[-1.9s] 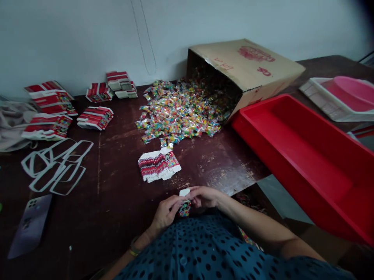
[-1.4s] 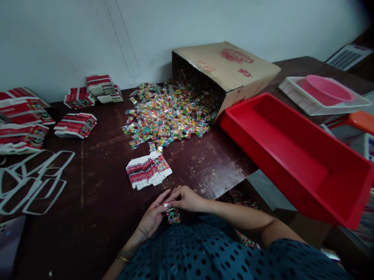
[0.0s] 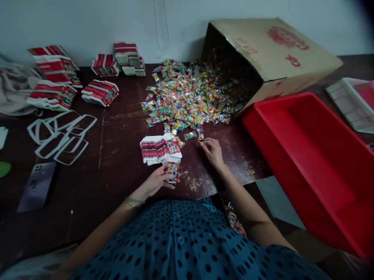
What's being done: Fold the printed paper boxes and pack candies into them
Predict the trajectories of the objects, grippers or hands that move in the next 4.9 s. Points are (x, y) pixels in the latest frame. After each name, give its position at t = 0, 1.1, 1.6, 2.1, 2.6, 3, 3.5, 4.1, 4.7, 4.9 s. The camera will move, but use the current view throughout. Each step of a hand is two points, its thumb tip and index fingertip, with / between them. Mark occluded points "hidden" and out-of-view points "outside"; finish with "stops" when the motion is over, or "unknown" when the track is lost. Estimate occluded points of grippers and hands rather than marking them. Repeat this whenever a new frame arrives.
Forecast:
printed paper candy box: (172, 173) (178, 170) (175, 169) (239, 205) hidden hidden hidden hidden hidden hidden
printed paper candy box: (174, 147) (174, 147) (174, 147) (174, 147) (167, 170) (177, 178) (177, 186) (173, 194) (165, 195) (165, 185)
clear packet of colorful candy: hidden (210, 152) (210, 152) (210, 152) (210, 152) (210, 152) (210, 152) (210, 152) (209, 152) (199, 166)
left hand: (174, 176)/(176, 167) (179, 167)/(185, 166) (176, 168)/(182, 162) (176, 173)/(179, 170) (171, 171)/(173, 169) (181, 183)/(182, 180) (177, 184)/(173, 175) (170, 188)/(176, 176) (162, 195)/(168, 187) (162, 189)/(166, 181)
right hand: (203, 146)/(201, 144) (180, 167)/(176, 163) (179, 164)/(173, 161) (199, 181)/(195, 178) (173, 180)/(170, 173) (173, 178)/(174, 176) (183, 175)/(183, 175) (171, 186)/(171, 187) (209, 155)/(209, 147) (202, 169)/(200, 161)

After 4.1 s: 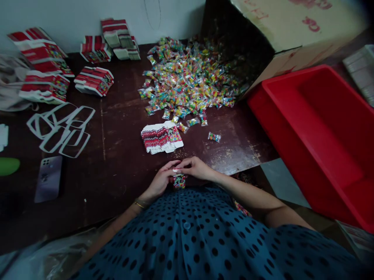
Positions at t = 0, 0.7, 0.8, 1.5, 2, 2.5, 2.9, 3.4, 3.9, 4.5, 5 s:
printed paper candy box: (179, 180) (172, 180) (171, 171) (187, 165) (183, 166) (180, 163) (179, 168) hidden hidden hidden hidden
printed paper candy box: (175, 135) (175, 135) (175, 135) (175, 135) (175, 135) (175, 135) (175, 135) (173, 134) (174, 164) (181, 167) (180, 180)
clear packet of colorful candy: (214, 137) (212, 137) (204, 151) hidden hidden hidden hidden hidden hidden hidden hidden
left hand: (176, 174)/(180, 163) (168, 181)/(174, 173) (168, 176)/(171, 168) (188, 176)/(189, 165) (182, 160)/(188, 163) (181, 161)/(186, 159) (185, 165)/(188, 159) (177, 158)/(180, 157) (181, 164)/(181, 160) (183, 164)/(180, 155) (177, 172)/(179, 174)
right hand: (177, 172)/(176, 173) (213, 140)/(213, 132) (207, 154)/(204, 147) (198, 160)/(192, 160) (187, 161)/(184, 161) (184, 162)/(178, 160) (186, 164)/(179, 155) (184, 147)/(180, 141) (178, 161)/(174, 156) (185, 160)/(181, 149) (182, 172)/(180, 170)

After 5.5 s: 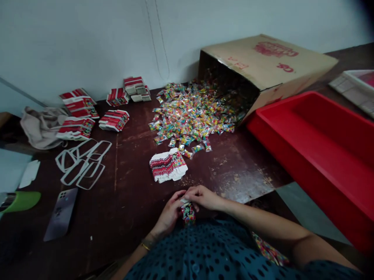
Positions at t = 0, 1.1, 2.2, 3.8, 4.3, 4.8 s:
printed paper candy box: (188, 211) (177, 199) (190, 197) hidden hidden hidden
clear packet of colorful candy: (207, 145) (210, 172) hidden hidden hidden hidden
left hand: (184, 200)/(187, 192) (175, 202)/(174, 191) (188, 189)/(194, 189) (220, 204)/(219, 196) (203, 195)/(201, 189) (211, 194)/(206, 188)
right hand: (185, 198)/(188, 207) (208, 174)/(202, 169) (195, 191)/(193, 188) unknown

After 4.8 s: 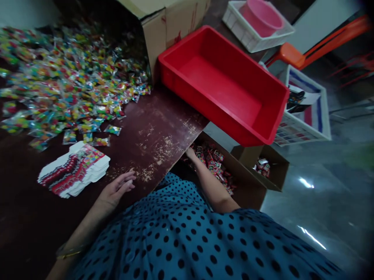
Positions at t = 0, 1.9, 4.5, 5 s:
printed paper candy box: (92, 156) (92, 156) (116, 195) (128, 191)
left hand: (133, 180)/(135, 174) (128, 187)/(132, 178) (126, 194)/(122, 196) (144, 186)/(143, 185)

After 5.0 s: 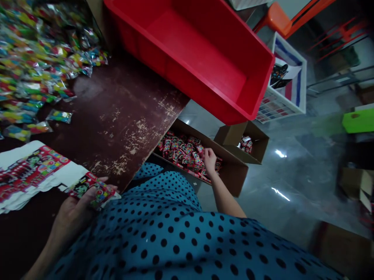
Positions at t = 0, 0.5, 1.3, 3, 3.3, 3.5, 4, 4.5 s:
printed paper candy box: (93, 191) (108, 183) (122, 177) (82, 201) (86, 214) (76, 225) (58, 243) (32, 256)
printed paper candy box: hidden (214, 166) (146, 166) hidden hidden hidden hidden hidden
clear packet of colorful candy: (60, 116) (60, 116) (60, 116) (60, 116) (60, 116) (60, 116) (60, 116) (54, 124)
left hand: (103, 185)/(108, 182) (121, 183)/(120, 177) (141, 178)/(144, 175) (64, 193)/(91, 178) (89, 201)/(108, 195) (83, 203)/(101, 195) (72, 225)/(90, 208) (56, 237)/(59, 218)
right hand: (202, 148)/(197, 150) (206, 161)/(208, 161) (151, 159)/(148, 153) (69, 200)/(79, 196) (84, 202)/(77, 198) (75, 216)/(74, 213) (62, 226)/(50, 231) (42, 155)/(24, 147)

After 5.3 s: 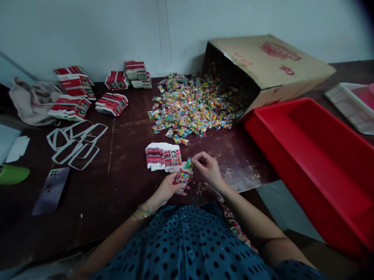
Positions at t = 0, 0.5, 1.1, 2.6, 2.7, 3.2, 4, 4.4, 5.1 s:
printed paper candy box: (183, 175) (180, 180) (177, 182) hidden hidden hidden hidden hidden hidden
printed paper candy box: (176, 157) (176, 157) (176, 157) (172, 154) (172, 152) (175, 186) (186, 197) (185, 198) (184, 202)
left hand: (188, 185)/(187, 174) (182, 175)/(187, 178) (179, 178)/(185, 173) (174, 176)/(177, 181) (171, 174)/(175, 178) (182, 185)/(182, 183) (185, 196)/(186, 184) (181, 191)/(185, 187) (183, 200)/(186, 187)
right hand: (194, 158)/(194, 160) (183, 177)/(180, 171) (183, 179)/(176, 176) (174, 161)/(169, 153) (174, 158)/(171, 155) (173, 179)/(172, 173) (192, 183)/(192, 187) (190, 188)/(188, 190) (184, 195)/(178, 193)

